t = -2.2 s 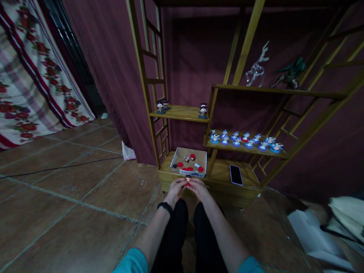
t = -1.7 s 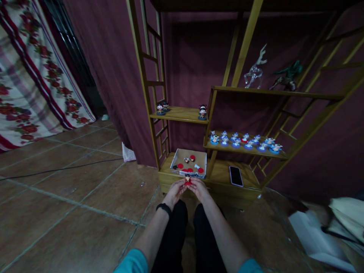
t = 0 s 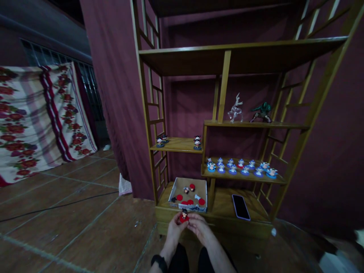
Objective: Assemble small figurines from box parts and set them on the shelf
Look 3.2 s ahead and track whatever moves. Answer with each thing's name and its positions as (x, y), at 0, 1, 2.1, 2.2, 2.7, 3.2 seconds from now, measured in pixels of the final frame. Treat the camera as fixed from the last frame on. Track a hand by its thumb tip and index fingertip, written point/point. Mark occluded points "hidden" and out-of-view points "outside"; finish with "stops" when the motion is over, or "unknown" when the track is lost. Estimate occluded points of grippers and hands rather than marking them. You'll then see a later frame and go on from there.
small black-haired figurine in red on a red base: (184, 216) (173, 184) (180, 181) (180, 181) (178, 180) (179, 176)
left hand: (189, 222)/(185, 214) (178, 189)/(172, 182) (181, 188)/(181, 181) (181, 188)/(180, 181) (184, 186)/(179, 179) (184, 182)/(178, 177)

